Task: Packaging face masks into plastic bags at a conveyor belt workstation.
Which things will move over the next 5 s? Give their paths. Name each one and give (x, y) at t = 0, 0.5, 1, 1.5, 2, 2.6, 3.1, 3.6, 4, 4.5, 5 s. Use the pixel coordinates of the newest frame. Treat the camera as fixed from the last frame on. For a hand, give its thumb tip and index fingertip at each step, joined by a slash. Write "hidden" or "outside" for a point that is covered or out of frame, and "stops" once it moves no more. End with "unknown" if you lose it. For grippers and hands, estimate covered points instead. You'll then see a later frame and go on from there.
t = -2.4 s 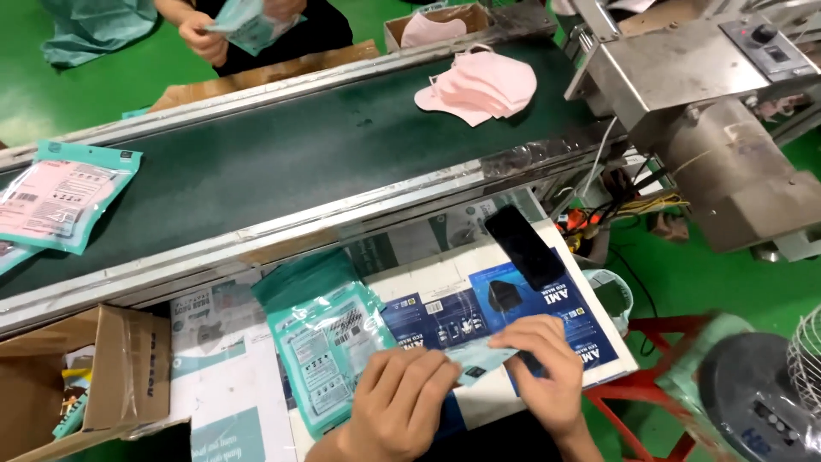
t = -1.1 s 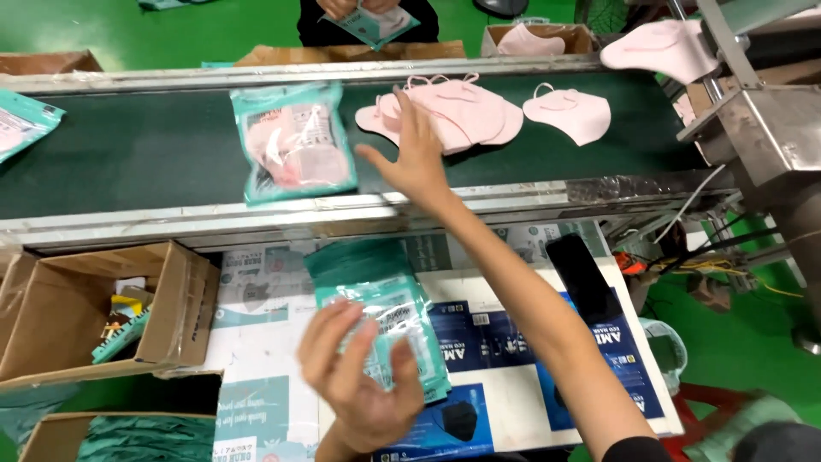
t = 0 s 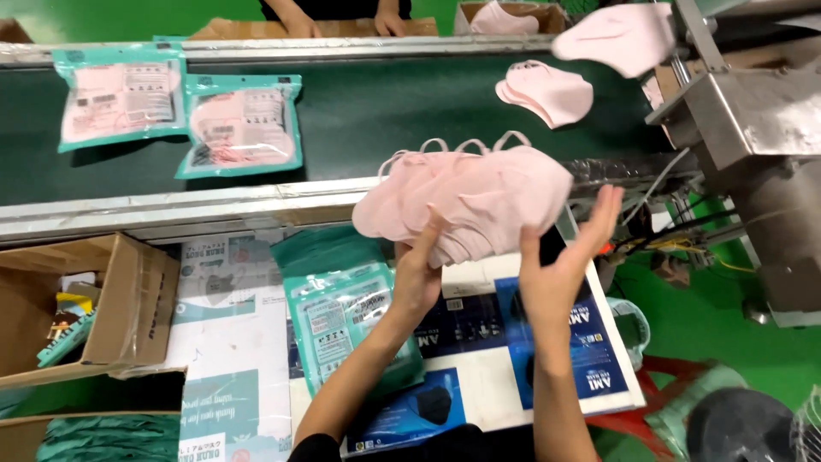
stack of pink face masks: (464, 203) (501, 285) (492, 312) (490, 306) (496, 300) (521, 316) (488, 329) (455, 410) (537, 377) (561, 331) (499, 342)
teal plastic mask bag with clear window: (349, 327) (349, 327) (349, 327) (349, 327) (349, 327) (349, 327) (361, 321) (422, 327) (465, 271) (469, 294) (468, 281)
left hand: (437, 225)/(438, 210) (495, 313)/(494, 268) (496, 336)/(453, 257) (497, 333)/(463, 259) (481, 324)/(484, 287) (366, 399)/(372, 363) (373, 386)/(380, 359) (421, 357)/(429, 330) (457, 337)/(485, 301) (513, 335)/(520, 305) (516, 334)/(529, 307)
right hand: (511, 232)/(568, 192) (520, 307)/(589, 256) (491, 331)/(515, 286) (495, 328)/(521, 283) (487, 328)/(495, 299) (525, 328)/(536, 303) (501, 347)/(502, 316) (484, 397)/(463, 369) (530, 383)/(534, 349) (548, 343)/(555, 316) (505, 353)/(503, 331)

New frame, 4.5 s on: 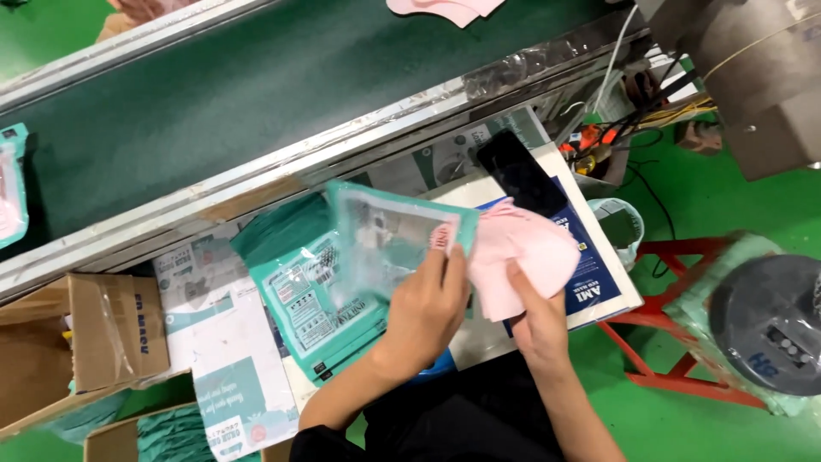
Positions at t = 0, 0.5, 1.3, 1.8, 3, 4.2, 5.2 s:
stack of pink face masks: (520, 257) (468, 280) (418, 249) hidden hidden (415, 318) (244, 143)
teal plastic mask bag with clear window: (400, 244) (382, 234) (422, 239) (445, 293) (454, 307) (421, 308) (245, 140)
left hand: (458, 275)/(455, 243) (448, 276)/(452, 246) (478, 320)/(486, 293) (453, 304)/(460, 279) (424, 319)/(434, 302) (346, 308)/(339, 297) outside
right hand: (506, 272)/(515, 242) (475, 290)/(473, 267) (474, 271)/(475, 246) (481, 312)/(477, 289) (478, 298)/(475, 283) (486, 301)/(487, 290) (282, 150)/(293, 104)

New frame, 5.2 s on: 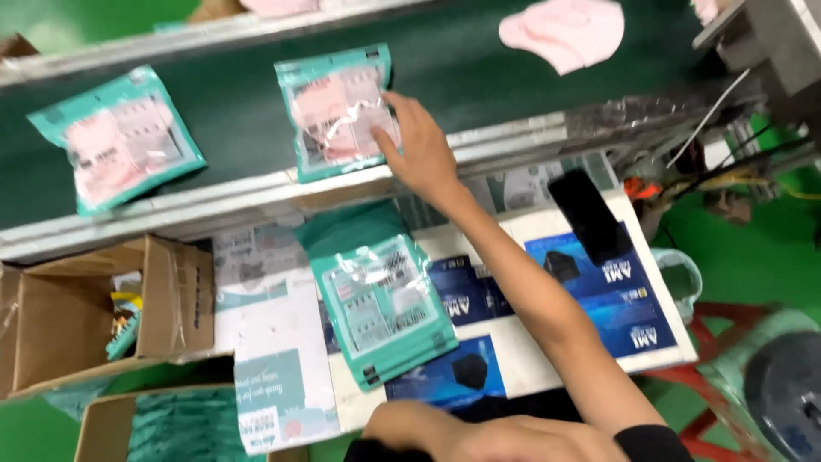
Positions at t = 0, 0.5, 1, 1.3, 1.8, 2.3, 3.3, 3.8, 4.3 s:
stack of pink face masks: (333, 115) (326, 99) stops
teal plastic mask bag with clear window: (337, 113) (330, 97) stops
left hand: outside outside (621, 400)/(608, 399) (555, 390)/(545, 418) (553, 396)/(537, 375) (502, 245)/(512, 239) (506, 252)/(512, 243) (500, 245)/(476, 197) (448, 276)/(447, 265)
right hand: (375, 128)/(392, 86) (374, 117)/(386, 80) (372, 114)/(382, 78) (379, 111)/(384, 84) (391, 96)/(388, 89) (392, 95)/(388, 90) (393, 90)/(387, 84) (396, 86)/(394, 77) (391, 79)/outside

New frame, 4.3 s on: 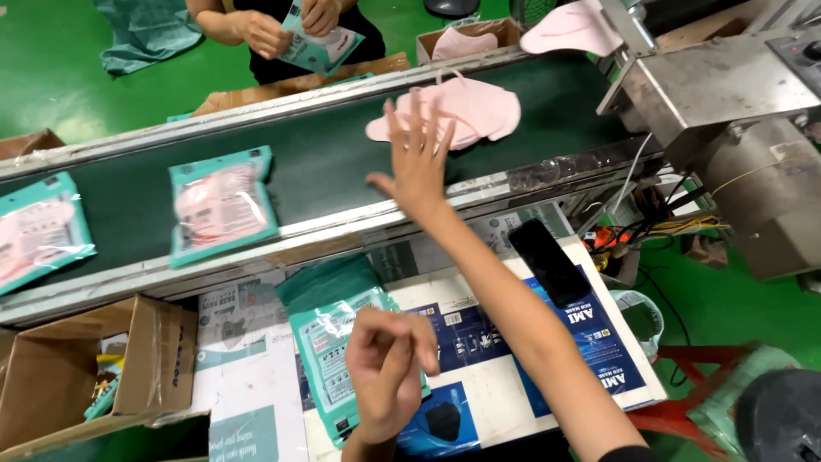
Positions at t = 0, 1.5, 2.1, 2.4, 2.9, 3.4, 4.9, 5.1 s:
stack of pink face masks: (449, 113) (468, 345) (481, 328) (479, 330) (496, 332) (473, 364) (527, 363) (520, 383)
teal plastic mask bag with clear window: (346, 359) (346, 359) (346, 359) (346, 359) (346, 359) (352, 352) (439, 336) (438, 339)
left hand: (406, 338)/(405, 328) (477, 372)/(445, 308) (496, 364)/(460, 303) (491, 358)/(479, 317) (440, 392)/(430, 364) (362, 424)/(369, 385) (455, 386)/(471, 346) (484, 369)/(482, 341)
right hand: (371, 175)/(389, 108) (489, 368)/(499, 313) (500, 373)/(511, 307) (499, 365)/(496, 321) (501, 358)/(511, 324) (498, 390)/(492, 366) (533, 393)/(536, 356) (519, 388)/(524, 355)

